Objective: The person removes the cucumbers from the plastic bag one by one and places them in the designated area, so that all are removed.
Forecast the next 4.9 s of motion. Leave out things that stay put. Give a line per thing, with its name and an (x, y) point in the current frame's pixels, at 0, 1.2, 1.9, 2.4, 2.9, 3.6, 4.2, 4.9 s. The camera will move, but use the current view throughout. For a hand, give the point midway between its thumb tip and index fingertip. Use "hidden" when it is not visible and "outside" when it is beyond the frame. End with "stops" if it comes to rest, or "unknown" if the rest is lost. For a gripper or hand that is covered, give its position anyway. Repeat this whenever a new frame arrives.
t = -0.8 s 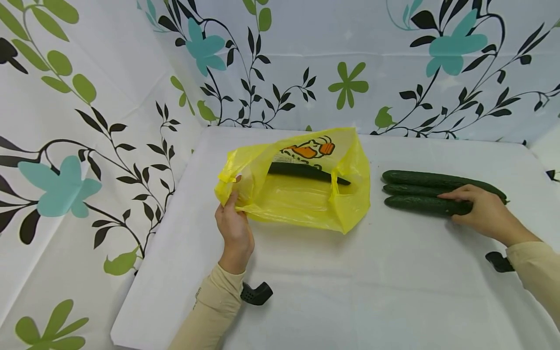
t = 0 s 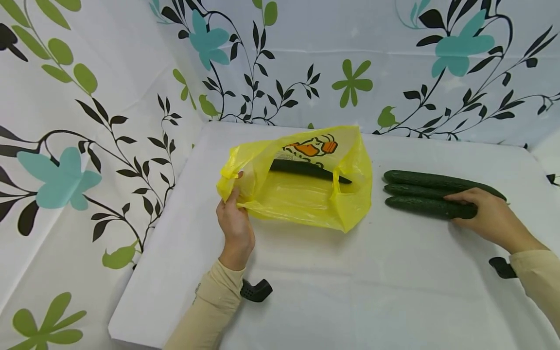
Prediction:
dark green cucumber: (444, 208) (457, 236) stops
left hand: (234, 179) (231, 180) (232, 181) (232, 180) (235, 180) (240, 184) stops
right hand: (442, 210) (396, 212) (319, 216) (277, 204) (282, 174) (287, 172) (293, 173) (299, 177)

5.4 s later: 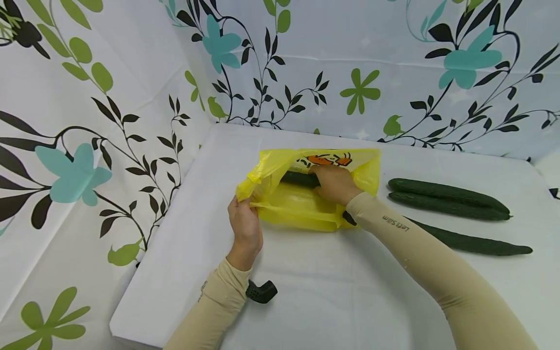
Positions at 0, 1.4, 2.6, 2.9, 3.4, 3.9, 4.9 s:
yellow plastic bag: (306, 193) (306, 200) (298, 188) (297, 186) (303, 188) stops
dark green cucumber: (307, 180) (315, 191) hidden hidden (397, 128) (423, 151) (439, 238)
right hand: (307, 182) (310, 187) (310, 174) (326, 161) (369, 153) (413, 172) (442, 246)

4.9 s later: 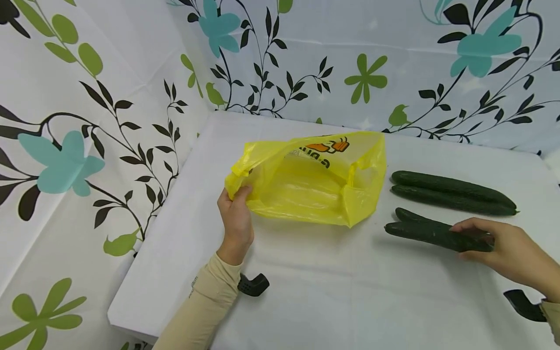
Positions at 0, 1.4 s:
dark green cucumber: (446, 238) (452, 250)
right hand: (446, 243) (461, 256)

